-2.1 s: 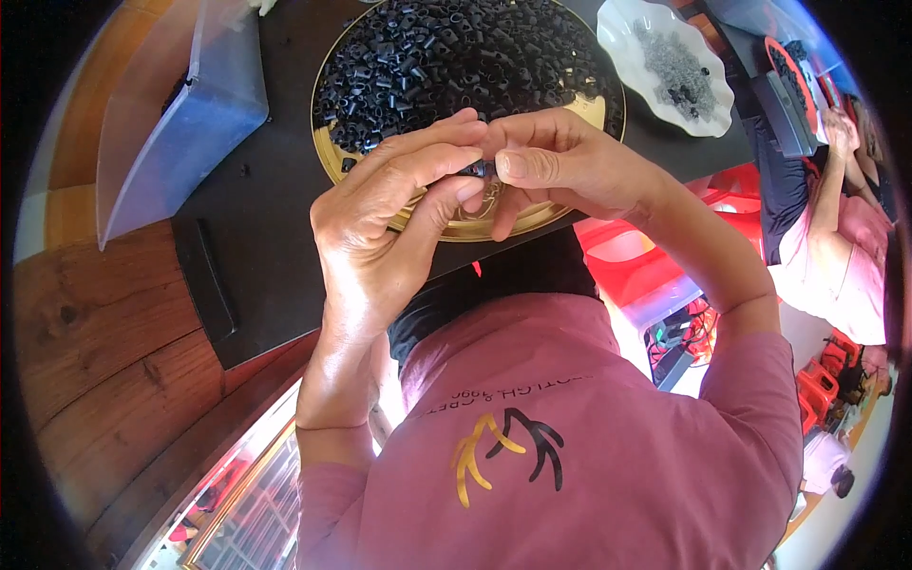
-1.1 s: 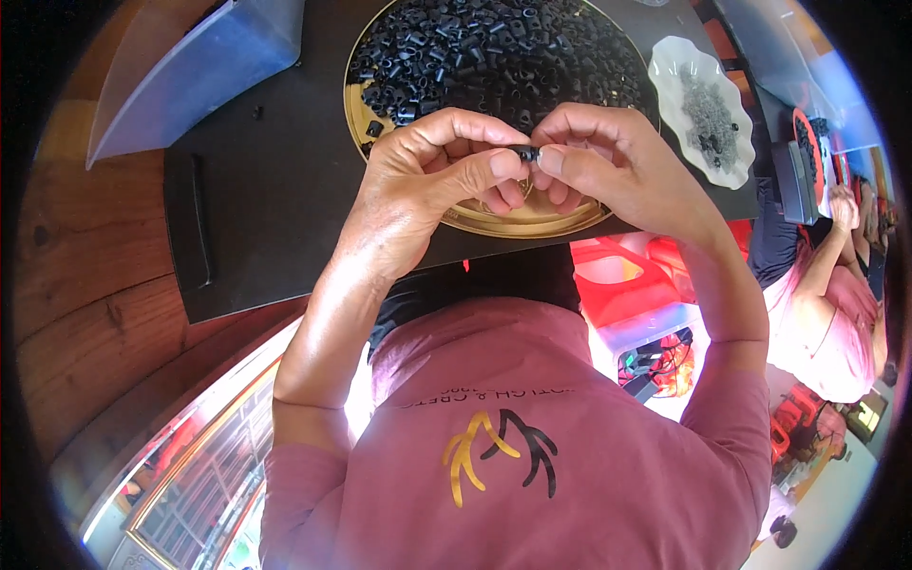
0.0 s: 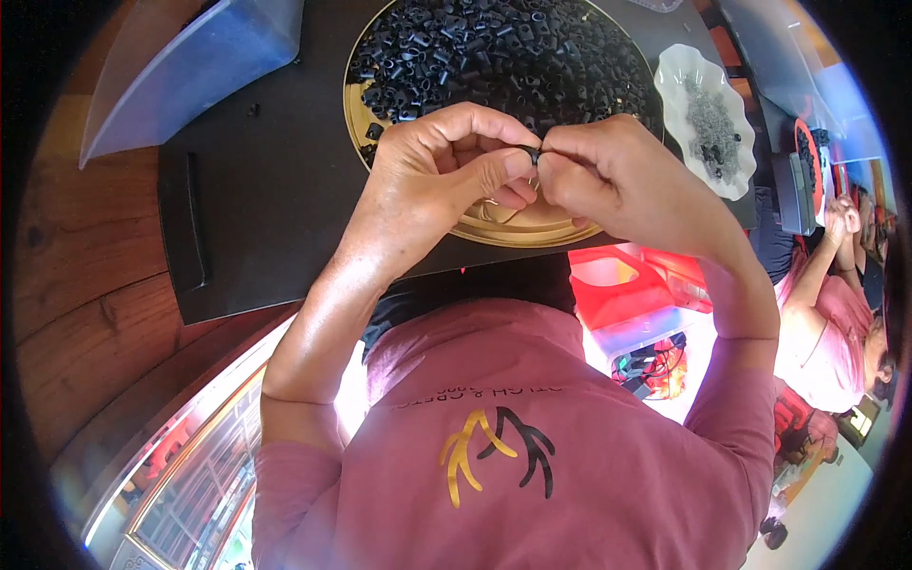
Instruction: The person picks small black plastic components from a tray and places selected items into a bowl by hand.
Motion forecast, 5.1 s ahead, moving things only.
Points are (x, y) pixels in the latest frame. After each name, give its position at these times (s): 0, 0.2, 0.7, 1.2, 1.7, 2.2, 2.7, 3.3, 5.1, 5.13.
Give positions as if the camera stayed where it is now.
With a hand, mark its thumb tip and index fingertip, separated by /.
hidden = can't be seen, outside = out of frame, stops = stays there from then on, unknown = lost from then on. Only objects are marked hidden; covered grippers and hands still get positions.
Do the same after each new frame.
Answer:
black plastic cord-lock barrel: (526, 152) (528, 155) (536, 179) (541, 183) (550, 191) (529, 166) (522, 148) (514, 158) (529, 178) (530, 179)
small black plastic plunger: (537, 154) (542, 157) (557, 184) (555, 185) (549, 174) (542, 165) (534, 145) (529, 154) (544, 185) (543, 185)
left hand: (526, 168)/(533, 144) (512, 170)/(528, 143) (524, 186)/(542, 160) (531, 190)/(549, 166) (534, 194)/(558, 157) (523, 177)/(539, 144) (509, 161)/(522, 133) (501, 163)/(509, 141) (518, 178)/(522, 159) (519, 178)/(522, 161)
right hand: (552, 175)/(564, 185) (556, 165)/(565, 195) (561, 182)/(506, 164) (586, 179)/(495, 160) (586, 178)/(498, 173) (568, 161)/(516, 163) (556, 154)/(534, 134) (546, 168)/(526, 142) (559, 195)/(559, 188) (560, 196)/(560, 189)

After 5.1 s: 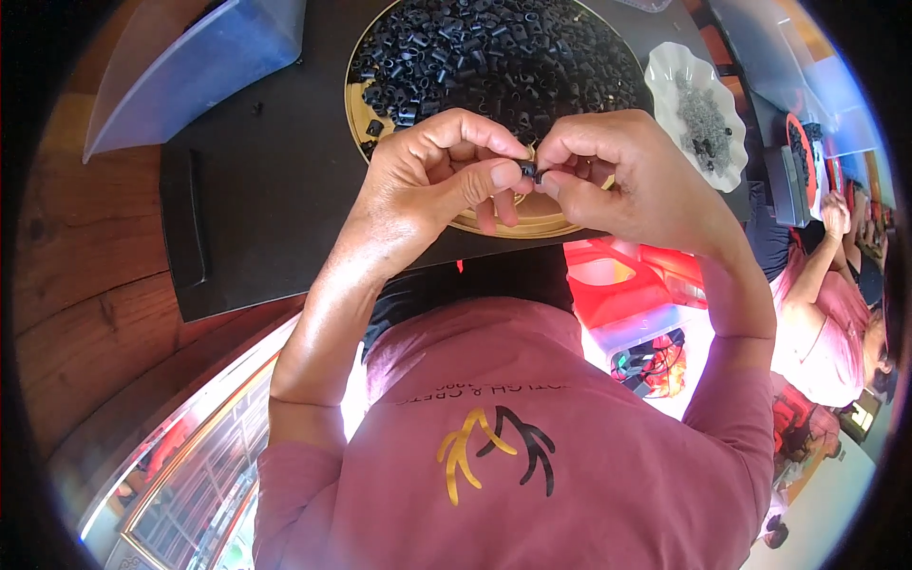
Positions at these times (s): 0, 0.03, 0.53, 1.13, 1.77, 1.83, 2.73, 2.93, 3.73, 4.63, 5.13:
black plastic cord-lock barrel: (524, 168) (525, 168) (528, 176) (528, 174) (522, 164) (523, 162) (522, 147) (515, 151) (523, 167) (529, 173) (525, 158)
small black plastic plunger: (539, 175) (538, 176) (539, 179) (536, 174) hidden hidden (532, 152) (534, 153) (536, 166) (541, 173) hidden
left hand: (514, 167)/(517, 151) (514, 168)/(517, 152) (518, 176)/(523, 167) (520, 178)/(524, 165) (515, 166)/(516, 160) (516, 170)/(521, 161) (503, 143)/(519, 130) (495, 143)/(514, 134) (513, 165)/(514, 160) (517, 169)/(519, 162) (520, 160)/(521, 154)
right hand: (553, 185)/(554, 178) (555, 185)/(555, 179) (558, 186)/(558, 186) (555, 187)/(564, 191) (549, 171)/(563, 171) (557, 173)/(572, 176) (547, 158)/(544, 175) (547, 159)/(541, 177) (550, 172)/(549, 183) (558, 180)/(557, 185) (550, 165)/(555, 161)

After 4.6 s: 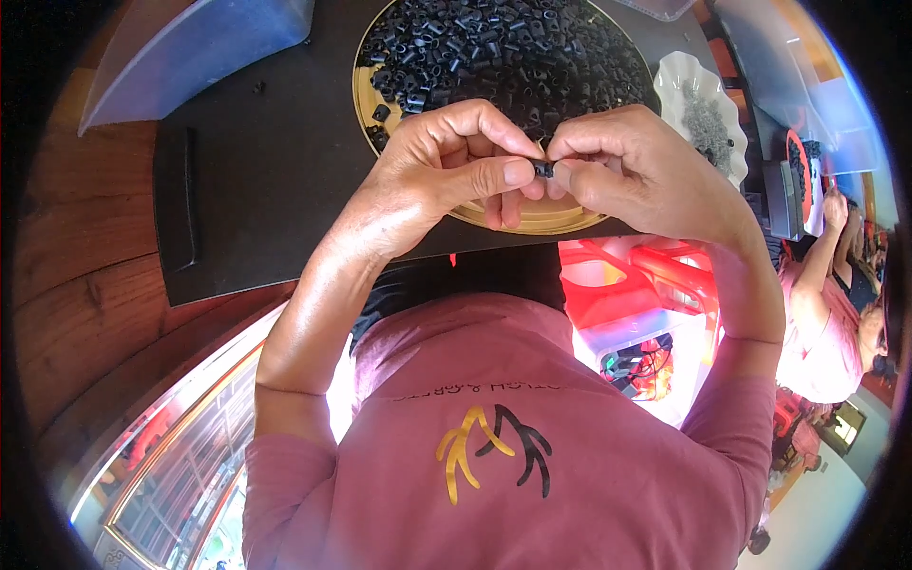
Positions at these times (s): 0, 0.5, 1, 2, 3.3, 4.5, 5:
black plastic cord-lock barrel: (539, 168) (535, 153) (522, 140) (532, 155) (539, 147) (417, 161) (351, 192)
left hand: (528, 163)/(529, 157) (530, 155)/(531, 149) (522, 149)/(524, 139) (528, 167)/(543, 140) (522, 154)/(540, 123) (420, 173)/(428, 141) (358, 203)/(357, 169)
right hand: (567, 177)/(564, 183) (558, 162)/(563, 159) (545, 152)/(548, 146) (563, 149)/(493, 138) (568, 141)/(500, 143) (627, 143)/(621, 119) (558, 166)/(549, 150)

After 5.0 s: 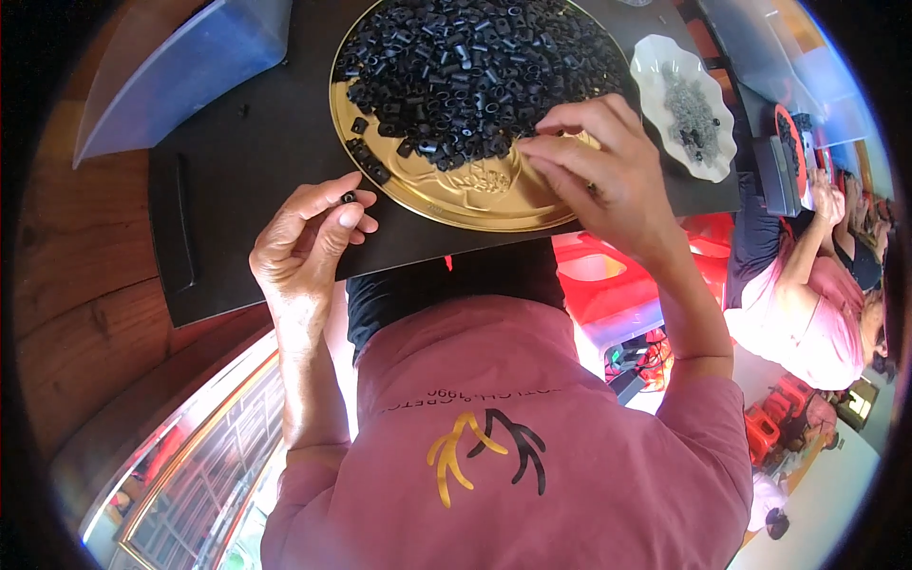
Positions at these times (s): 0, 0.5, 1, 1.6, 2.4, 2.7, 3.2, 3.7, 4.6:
black plastic cord-lock barrel: (348, 198) (387, 223) (352, 212) (314, 202) hidden hidden hidden (320, 175) hidden
left hand: (355, 209)/(352, 176) (396, 236)/(396, 211) (377, 205)/(383, 181) (315, 208)/(322, 186) (301, 234)/(306, 207) (297, 245)/(301, 224) (316, 191)/(324, 173) (314, 184)/(321, 162) (342, 176)/(335, 163)
right hand: (548, 158)/(538, 143) (531, 243)/(535, 216) (526, 235)/(530, 225) (527, 305)/(533, 296) (447, 239)/(443, 229) (555, 274)/(549, 265) (456, 293)/(454, 280) (541, 230)/(557, 209) (496, 225)/(499, 216)

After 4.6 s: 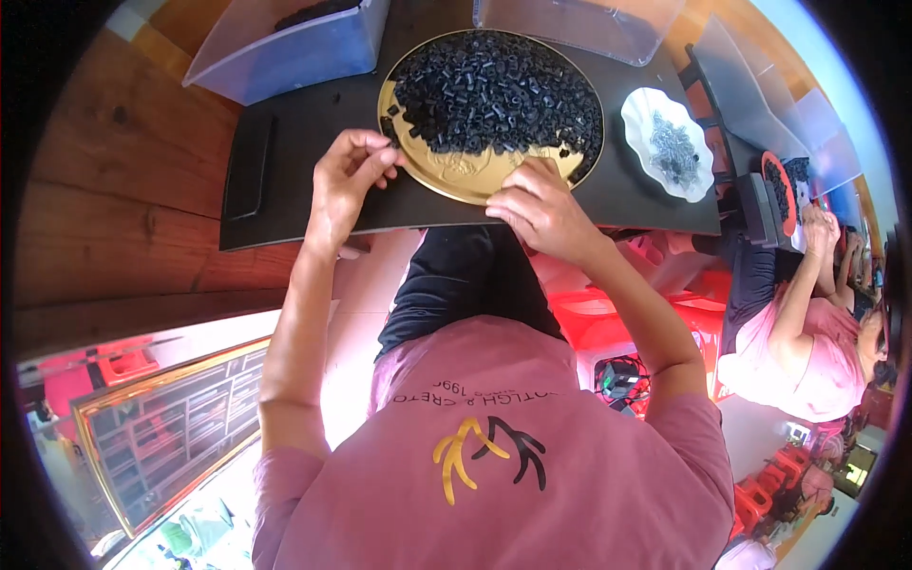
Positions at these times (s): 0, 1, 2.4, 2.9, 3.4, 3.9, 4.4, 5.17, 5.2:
black plastic cord-lock barrel: hidden (491, 258) (460, 232) (463, 230) (447, 219) (443, 192) (472, 168) (477, 177) (477, 177)
left hand: (391, 153)/(388, 145) (490, 270)/(486, 253) (461, 244)/(454, 225) (462, 243)/(455, 224) (442, 230)/(442, 211) (438, 202)/(439, 186) (466, 174)/(466, 161) (471, 183)/(469, 174) (471, 184)/(469, 174)
right hand: (496, 212)/(499, 204) (522, 163)/(505, 147) (537, 171)/(532, 159) (503, 162)/(498, 151) (498, 176)/(489, 165) (491, 156)/(484, 148) (489, 158)/(474, 151) (488, 167)/(479, 165) (489, 168)/(480, 165)

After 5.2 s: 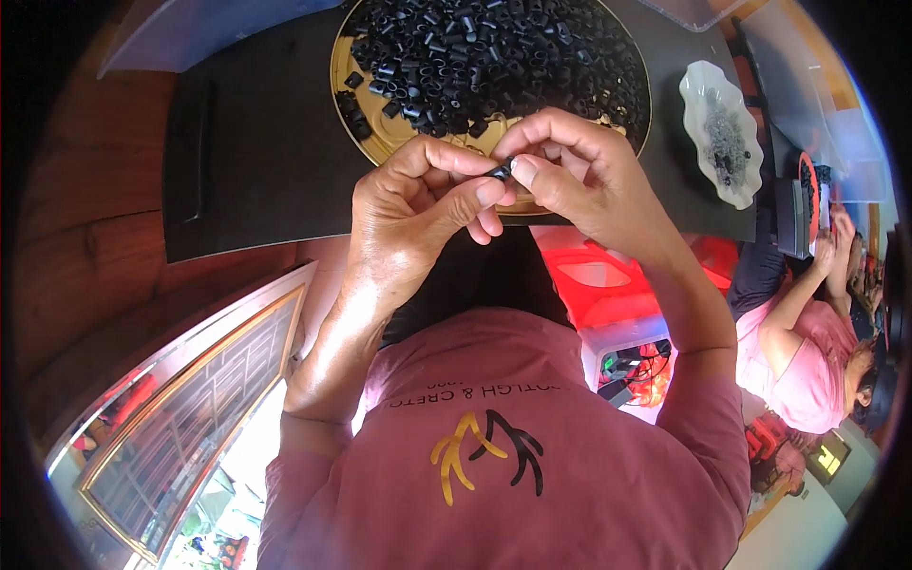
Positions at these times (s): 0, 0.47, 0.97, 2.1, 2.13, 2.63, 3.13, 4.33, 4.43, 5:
black plastic cord-lock barrel: (499, 172) (508, 198) (508, 184) (520, 159) (522, 159) (530, 159) hidden hidden hidden hidden
small black plastic plunger: (509, 164) (518, 197) hidden (539, 162) (541, 161) (539, 160) hidden hidden hidden hidden
short black plastic tube: hidden hidden hidden hidden hidden hidden hidden (511, 147) (511, 159) (485, 172)
left hand: (490, 184)/(487, 167) (498, 206)/(499, 188) (501, 188)/(499, 177) (508, 165)/(519, 141) (511, 164)/(524, 140) (526, 174)/(537, 148) outside (456, 204)/(472, 177) (467, 191)/(483, 161) (468, 187)/(472, 157)
right hand: (518, 162)/(503, 153) (536, 206)/(548, 212) (533, 199)/(546, 201) (547, 165)/(537, 181) (548, 167)/(535, 183) (560, 148)/(486, 132) (579, 115)/(547, 87) (528, 160)/(520, 139) (526, 168)/(521, 141) (639, 126)/(635, 110)

